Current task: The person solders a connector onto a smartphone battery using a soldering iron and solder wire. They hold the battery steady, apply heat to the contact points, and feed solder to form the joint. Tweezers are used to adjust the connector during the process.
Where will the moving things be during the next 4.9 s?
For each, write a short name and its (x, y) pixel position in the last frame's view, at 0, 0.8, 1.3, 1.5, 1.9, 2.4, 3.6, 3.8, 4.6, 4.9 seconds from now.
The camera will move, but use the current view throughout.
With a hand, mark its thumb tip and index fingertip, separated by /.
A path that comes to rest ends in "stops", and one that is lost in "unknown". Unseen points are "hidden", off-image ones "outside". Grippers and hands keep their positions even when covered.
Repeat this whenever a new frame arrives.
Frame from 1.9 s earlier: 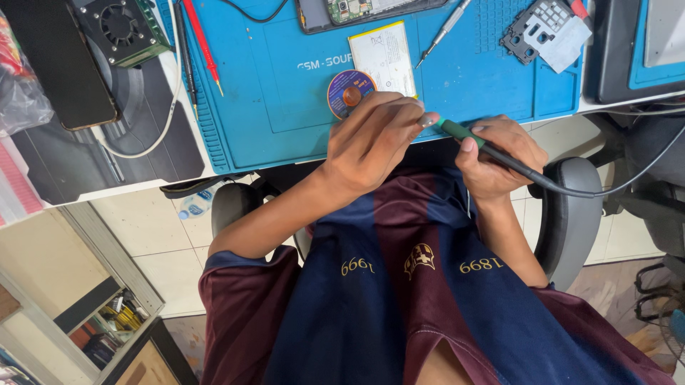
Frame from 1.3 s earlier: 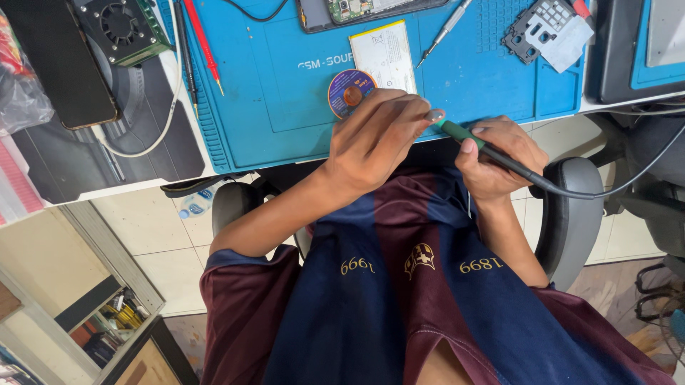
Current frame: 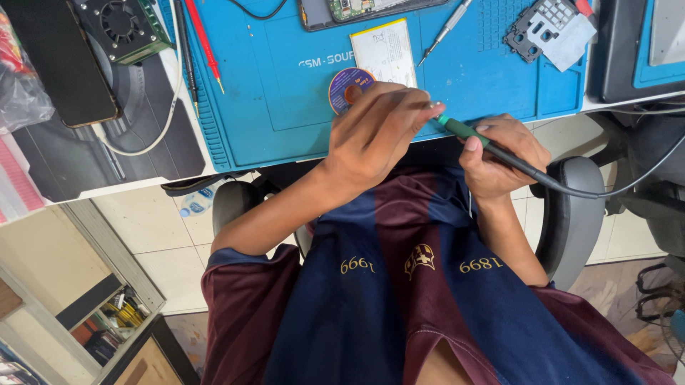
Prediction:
metal tweezers: (430, 105) (398, 87) (396, 85) (396, 85) (396, 84) (397, 84) (394, 78) (394, 77) (397, 71) (397, 70)
left hand: (432, 106)/(431, 95) (418, 94)/(392, 92) (419, 94)/(396, 88) (419, 95)/(396, 88) (418, 92)/(394, 88) (418, 92)/(393, 88) (416, 87)/(394, 80) (415, 87)/(394, 80) (414, 79)/(390, 75) (415, 78)/(389, 77)

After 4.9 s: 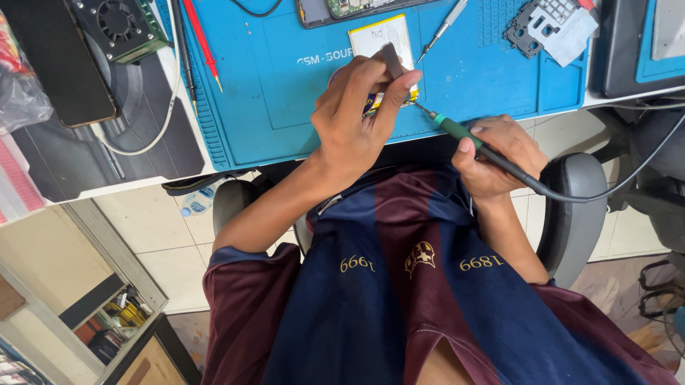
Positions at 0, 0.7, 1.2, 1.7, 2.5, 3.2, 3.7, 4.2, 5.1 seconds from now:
metal tweezers: (396, 67) (397, 65) (397, 66) (398, 66) (405, 64) (405, 65) (384, 75) (376, 116) (380, 98)
left hand: (414, 75)/(388, 74) (415, 75)/(391, 68) (417, 75)/(392, 69) (417, 75)/(393, 71) (422, 72)/(399, 59) (422, 74)/(398, 59) (406, 80)/(385, 73) (401, 120)/(376, 103) (404, 107)/(379, 94)

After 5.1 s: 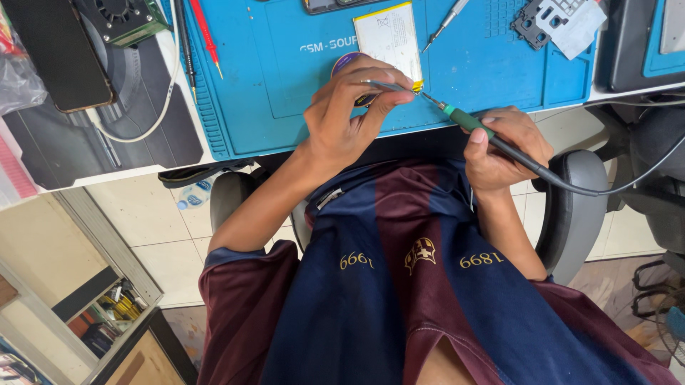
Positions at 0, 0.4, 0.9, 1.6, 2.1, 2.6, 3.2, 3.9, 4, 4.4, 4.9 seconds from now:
metal tweezers: (387, 87) (388, 86) (388, 84) (388, 82) (388, 82) (375, 85) (387, 82) (390, 87) (390, 88) (393, 90) (398, 96)

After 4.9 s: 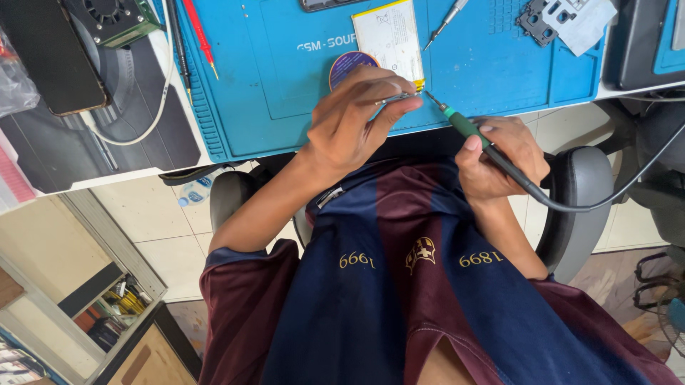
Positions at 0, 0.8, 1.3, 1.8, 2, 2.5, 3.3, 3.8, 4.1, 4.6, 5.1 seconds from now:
metal tweezers: (397, 97) (404, 103) (404, 107) (403, 113) (403, 113) (410, 116) (418, 119) (422, 120) (420, 121) (417, 122) (413, 119)
left hand: (422, 102)/(396, 91) (426, 107)/(400, 99) (426, 108)/(399, 102) (428, 107)/(401, 103) (430, 106)/(401, 103) (433, 110)/(406, 103) (440, 108)/(413, 106) (441, 107)/(417, 101) (440, 107)/(415, 102) (438, 107)/(412, 103) (435, 108)/(408, 103)
right hand: (468, 134)/(489, 130) (456, 134)/(479, 130) (457, 134)/(480, 130) (455, 134)/(480, 129) (454, 134)/(479, 129) (454, 133)/(479, 130) (454, 132)/(478, 130) (462, 136)/(484, 130) (469, 133)/(491, 130) stops

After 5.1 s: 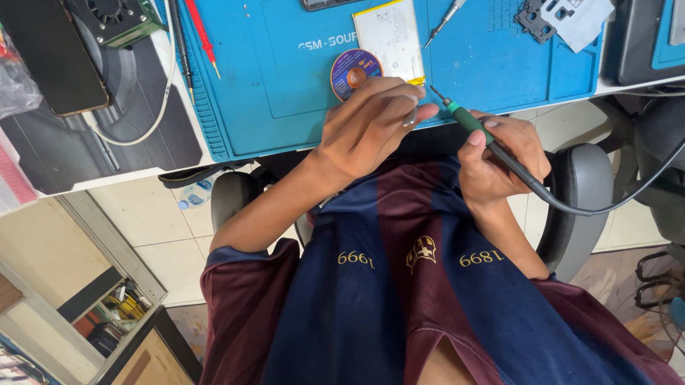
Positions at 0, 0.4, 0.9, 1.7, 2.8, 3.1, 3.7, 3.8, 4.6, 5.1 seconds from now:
metal tweezers: (412, 115) (409, 118) (407, 119) (407, 101) (417, 105) (422, 107) (435, 106) (437, 106) (439, 104) (440, 93)
left hand: (434, 104)/(407, 100) (432, 107)/(406, 100) (432, 106)/(405, 99) (429, 101)/(399, 99) (432, 102)/(425, 91) (428, 102)/(434, 88) (440, 104)/(432, 96) (442, 105)/(434, 96) (440, 102)/(438, 92) (445, 96)/(443, 83)

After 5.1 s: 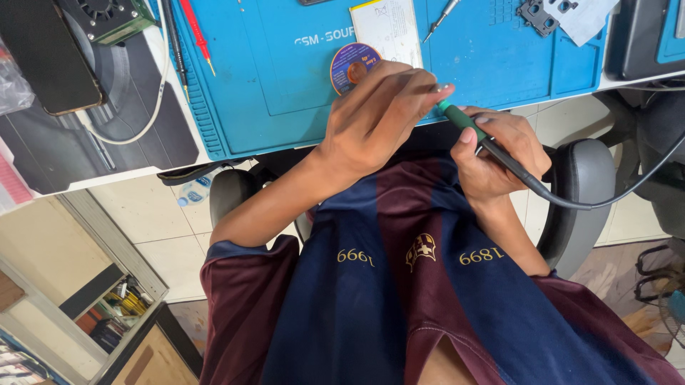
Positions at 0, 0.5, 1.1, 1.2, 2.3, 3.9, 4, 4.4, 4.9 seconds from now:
metal tweezers: (439, 89) (440, 86) (443, 84) (442, 84) (445, 84) (427, 79) (429, 75) (421, 73) (431, 76)
left hand: (443, 92)/(441, 79) (441, 89)/(442, 75) (436, 93)/(445, 75) (438, 93)/(444, 75) (444, 92)/(445, 73) (445, 83)/(422, 74) (447, 83)/(423, 75) (445, 79)/(420, 71) (449, 95)/(432, 80)
right hand: (462, 123)/(483, 120) (461, 123)/(482, 121) (461, 124)/(482, 119) (461, 124)/(482, 119) (461, 123)/(482, 120) outside unknown

